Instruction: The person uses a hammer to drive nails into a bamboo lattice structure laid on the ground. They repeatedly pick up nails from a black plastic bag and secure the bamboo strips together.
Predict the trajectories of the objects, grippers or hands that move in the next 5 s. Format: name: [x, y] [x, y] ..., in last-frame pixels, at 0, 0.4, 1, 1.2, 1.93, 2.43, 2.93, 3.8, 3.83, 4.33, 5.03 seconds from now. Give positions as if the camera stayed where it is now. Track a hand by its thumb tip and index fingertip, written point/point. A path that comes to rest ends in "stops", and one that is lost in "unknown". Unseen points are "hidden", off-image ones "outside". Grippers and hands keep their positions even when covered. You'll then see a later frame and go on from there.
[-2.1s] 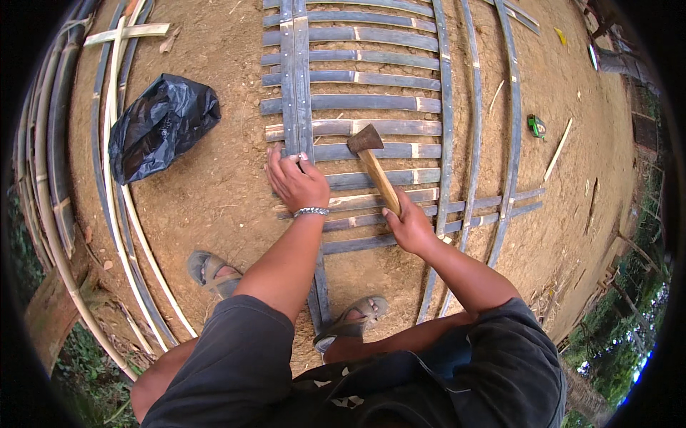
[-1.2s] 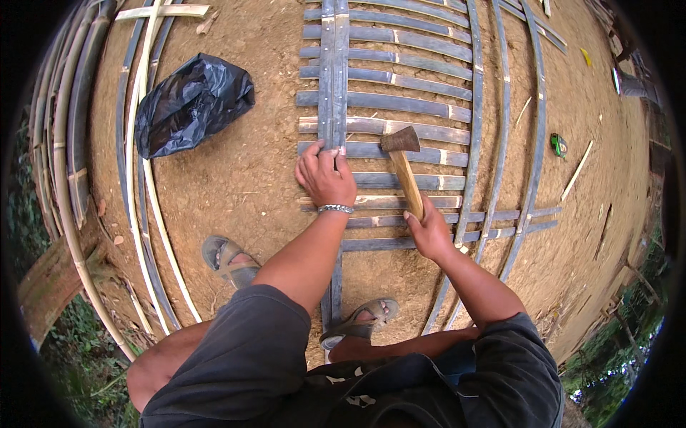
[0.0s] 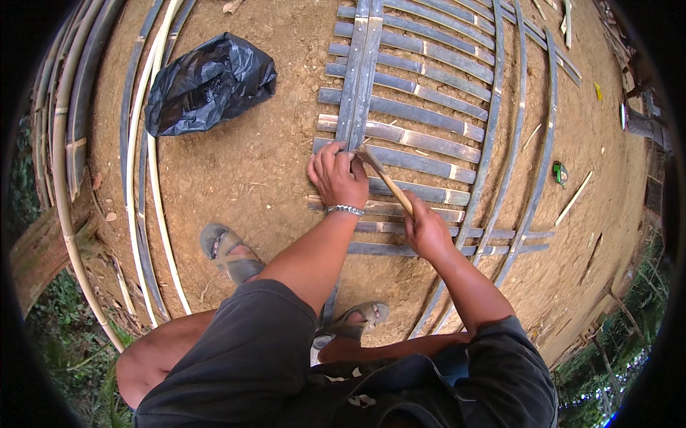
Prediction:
wooden-handled hatchet used as a hammer: [390, 184] [396, 180] [418, 171] [416, 183] [410, 171] [405, 193] [368, 191] [344, 227] [348, 226] [365, 182] [351, 212]
left hand: [353, 160]/[351, 157] [356, 159]/[351, 157] [312, 148]/[302, 148] [314, 149]/[304, 148] [318, 149]/[310, 146] [313, 154]/[303, 154] [308, 156]/[298, 153] stops
right hand: [405, 218]/[404, 192] [405, 215]/[408, 191] [417, 212]/[425, 188] [420, 222]/[425, 197] [413, 208]/[419, 184] [407, 227]/[414, 200] [399, 223]/[392, 193] [387, 238]/[378, 207] [387, 238]/[378, 208] [404, 216]/[394, 185] [397, 226]/[382, 200]

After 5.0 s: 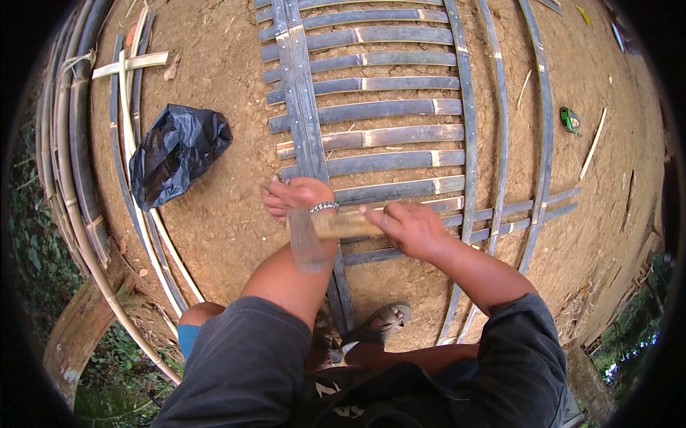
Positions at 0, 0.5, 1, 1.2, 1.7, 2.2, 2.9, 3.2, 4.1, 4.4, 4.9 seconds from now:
wooden-handled hatchet used as a hammer: [337, 228] [348, 192] [356, 201] [377, 205] [394, 185] [358, 179] [358, 184] [359, 190] [359, 183] [356, 188] [357, 179]
left hand: [286, 185]/[277, 181] [288, 186]/[281, 180] [294, 178]/[288, 175] [290, 181]/[284, 180] [293, 170]/[279, 172] [310, 183]/[288, 176] stops
right hand: [390, 229]/[363, 209] [401, 209]/[373, 187] [406, 219]/[381, 192] [415, 219]/[402, 195] [424, 214]/[419, 192] [410, 191]/[394, 177] stops

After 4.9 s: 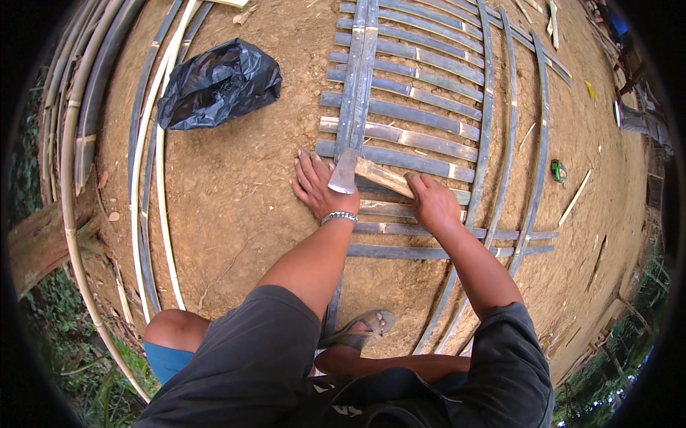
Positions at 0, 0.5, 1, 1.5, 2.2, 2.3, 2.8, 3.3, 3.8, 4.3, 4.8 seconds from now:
wooden-handled hatchet used as a hammer: [375, 174] [376, 179] [388, 170] [389, 171] [411, 185] [387, 172] [399, 165] [421, 174] [433, 197] [417, 211] [403, 189]
left hand: [333, 168]/[311, 154] [334, 167]/[311, 154] [335, 167]/[316, 148] [338, 167]/[318, 149] [338, 165]/[318, 149] [337, 165]/[319, 148] [338, 168]/[320, 151] [338, 165]/[319, 148] [231, 66]/[228, 63] [229, 76]/[227, 70] [234, 66]/[230, 59]
right hand: [421, 192]/[410, 178] [421, 195]/[412, 181] [408, 205]/[408, 179] [410, 204]/[409, 179] [414, 209]/[413, 183] [420, 205]/[413, 175] [414, 201]/[414, 176] [424, 209]/[430, 186] [419, 231]/[425, 217] [402, 248]/[413, 232] [383, 225]/[399, 203]

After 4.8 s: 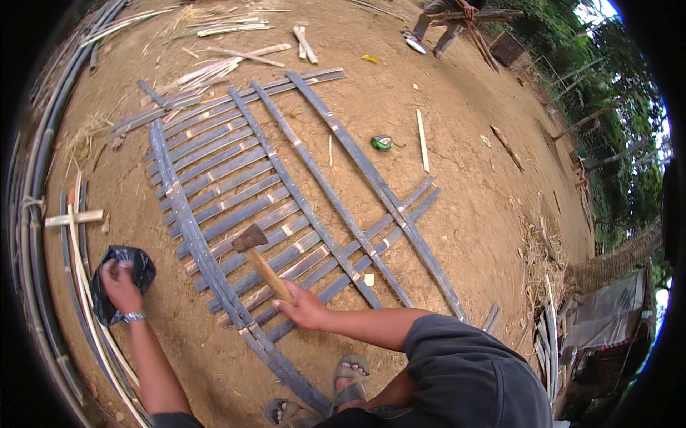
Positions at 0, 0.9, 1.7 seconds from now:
wooden-handled hatchet used as a hammer: [266, 270] [258, 255] [261, 267]
small metal nail: hidden [252, 296] [216, 280]
left hand: [120, 263]/[116, 260] [245, 293]/[251, 290] [217, 277]/[213, 278]
right hand: [272, 303]/[275, 281] [249, 292]/[255, 280] [268, 307]/[270, 291]

